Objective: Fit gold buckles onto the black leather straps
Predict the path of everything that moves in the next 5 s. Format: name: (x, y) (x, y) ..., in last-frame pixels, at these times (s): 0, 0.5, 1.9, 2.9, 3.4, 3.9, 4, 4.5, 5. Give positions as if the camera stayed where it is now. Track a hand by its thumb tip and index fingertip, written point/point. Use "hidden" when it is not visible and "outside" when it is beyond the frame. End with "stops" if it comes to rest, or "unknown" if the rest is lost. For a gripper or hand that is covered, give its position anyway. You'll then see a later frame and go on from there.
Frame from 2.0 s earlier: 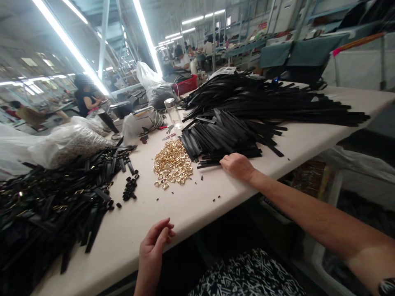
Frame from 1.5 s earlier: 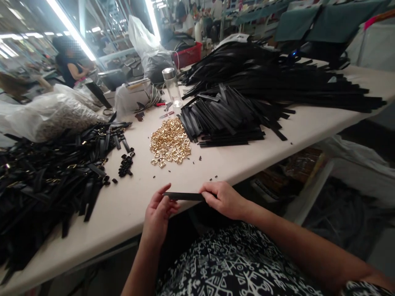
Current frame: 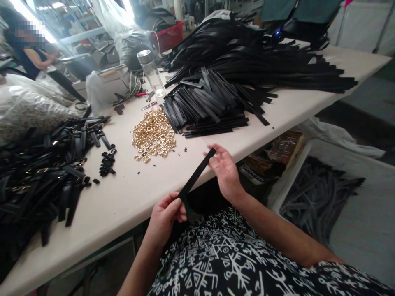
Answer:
black leather strap: (196, 174) (188, 195) (179, 196) (191, 165) stops
left hand: (183, 199)/(183, 198) (179, 198)/(182, 199) (166, 195)/(170, 203) (82, 189)/(87, 181) (105, 172)/(110, 166) (116, 147)/(114, 142) (120, 147)/(119, 143) (108, 163)/(111, 160) (120, 157)/(121, 158)
right hand: (210, 160)/(212, 146) (183, 200)/(180, 194) (176, 198)/(172, 197) (187, 164)/(188, 164) stops

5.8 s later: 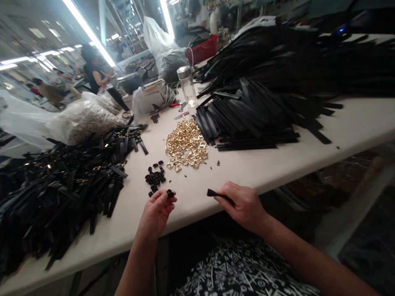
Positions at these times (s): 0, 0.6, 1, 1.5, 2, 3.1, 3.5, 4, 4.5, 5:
black leather strap: (222, 197) (208, 225) (211, 232) (208, 233) (216, 232) (219, 217) (208, 199) (209, 208) (214, 206) (209, 209)
small black keeper loop: (170, 194) (199, 222) (207, 232) (204, 232) hidden hidden hidden hidden hidden hidden
gold buckle: hidden hidden hidden hidden hidden (177, 166) (197, 192) (197, 196) (207, 202) (205, 206)
left hand: (167, 193)/(167, 194) (196, 221)/(192, 217) (208, 240)/(204, 234) (204, 233)/(202, 235) (156, 197)/(155, 198) (180, 169)/(179, 165) (197, 197)/(194, 188) (197, 196)/(195, 192) (207, 206)/(203, 196) (204, 205)/(199, 198)
right hand: (217, 197)/(217, 199) (209, 227)/(212, 229) (210, 241)/(203, 219) (206, 237)/(208, 238) (207, 235)/(213, 239) (220, 218)/(221, 225) (209, 202)/(206, 205) (210, 212)/(208, 216) (210, 207)/(207, 211) (212, 214)/(210, 219)

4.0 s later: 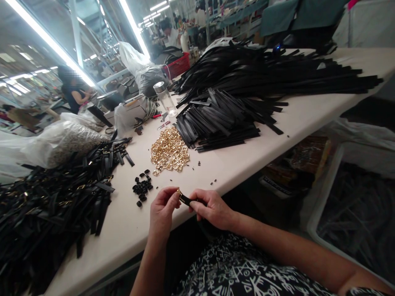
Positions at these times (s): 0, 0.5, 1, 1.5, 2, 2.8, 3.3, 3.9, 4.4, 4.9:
black leather strap: (190, 201) (194, 199) (191, 203) (191, 203) (191, 204) (191, 209) (190, 209) (188, 205) (189, 210) (190, 211)
gold buckle: (179, 193) (188, 197) (186, 201) (189, 203) (186, 202) (189, 209) (188, 211) (188, 207) (188, 214) (190, 211)
left hand: (178, 193)/(178, 191) (188, 200)/(184, 193) (185, 199)/(182, 195) (186, 202)/(185, 202) (185, 203)/(182, 203) (187, 211)/(184, 212) (184, 210)/(181, 210) (186, 207)/(184, 206) (184, 210)/(182, 211) (188, 213)/(185, 213)
right hand: (191, 205)/(190, 209) (191, 201)/(189, 205) (194, 207)/(192, 212) (190, 208)/(193, 212) (193, 209)/(191, 209) (196, 211)/(190, 212) (192, 214)/(189, 214) (189, 209)/(191, 216) (188, 216)/(191, 219) (191, 216)/(195, 222)

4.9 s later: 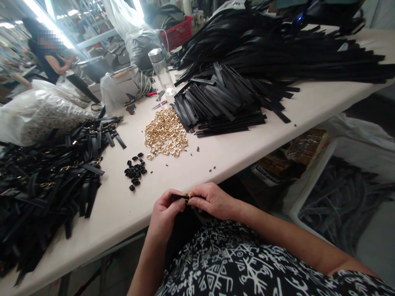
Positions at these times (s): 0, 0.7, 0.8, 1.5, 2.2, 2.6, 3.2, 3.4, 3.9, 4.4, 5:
black leather strap: (188, 197) (188, 203) (187, 201) (189, 212) (178, 174) (180, 161) (171, 154) (171, 154) (172, 159) (168, 163) (167, 170)
small black keeper loop: hidden hidden hidden hidden (179, 170) (180, 164) (176, 160) (177, 160) (176, 164) (173, 169) (174, 177)
gold buckle: (187, 198) (187, 204) (186, 202) (190, 206) (175, 184) (183, 181) (184, 168) (185, 169) (183, 171) hidden hidden
small black keeper loop: hidden hidden hidden hidden hidden hidden (143, 171) (144, 171) (151, 171) (171, 181) (176, 186)
left hand: (185, 199)/(182, 199) (185, 202)/(180, 203) (184, 200)/(180, 201) (188, 210)/(188, 204) (175, 186)/(175, 186) (183, 184)/(183, 184) (142, 175)/(146, 170) (143, 173)/(148, 170) (150, 173)/(151, 167) (169, 181)/(170, 175) (173, 186)/(174, 183)
right hand: (189, 203)/(192, 209) (189, 210)/(191, 215) (188, 206)/(190, 212) (190, 212)/(195, 213) (181, 178)/(183, 176) (179, 181)/(176, 181) (181, 168)/(185, 172) (182, 169)/(185, 173) (179, 174)/(184, 177) (179, 183)/(182, 187) (183, 187)/(187, 190)

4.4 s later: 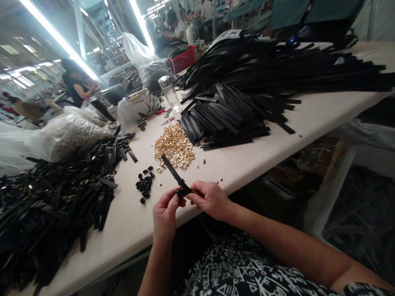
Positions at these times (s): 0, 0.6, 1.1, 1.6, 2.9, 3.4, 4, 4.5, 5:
black leather strap: (177, 176) (176, 183) (175, 185) (176, 186) (180, 193) (172, 196) (109, 152) hidden hidden
small black keeper loop: (181, 183) (182, 190) (181, 190) (181, 191) hidden hidden hidden hidden hidden
gold buckle: hidden hidden hidden hidden (192, 193) (188, 200) hidden hidden hidden
small black keeper loop: (180, 194) (185, 199) (187, 199) (186, 199) hidden hidden hidden hidden hidden
left hand: (178, 194)/(178, 188) (182, 199)/(183, 196) (185, 201)/(186, 197) (184, 202)/(183, 198) (186, 193)/(188, 191) (186, 195)/(190, 194) (105, 156)/(105, 157) (143, 190)/(142, 184) (161, 209)/(161, 204)

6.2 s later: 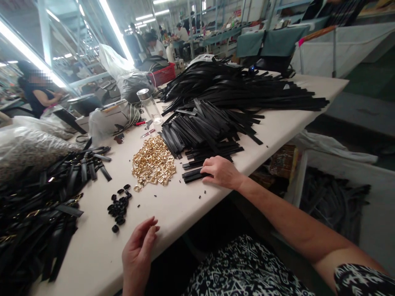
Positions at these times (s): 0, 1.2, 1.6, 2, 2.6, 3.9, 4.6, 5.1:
black leather strap: (196, 178) (178, 228) (185, 228) (186, 227) (183, 219) (185, 227) (184, 233) (177, 233)
small bunch of black leather straps: (199, 173) (208, 172) stops
left hand: (154, 227)/(153, 220) (167, 226)/(165, 223) (170, 227)/(168, 225) (174, 229)/(172, 221) (158, 240)/(165, 243) (165, 246)/(164, 246) (172, 236)/(172, 239) (166, 238)/(166, 243)
right hand: (202, 178)/(204, 174) (187, 224)/(185, 227) (185, 234)/(179, 229) (186, 228)/(182, 229) (186, 224)/(184, 220) (205, 207)/(200, 213) (185, 238)/(181, 229) (178, 230)/(175, 234)

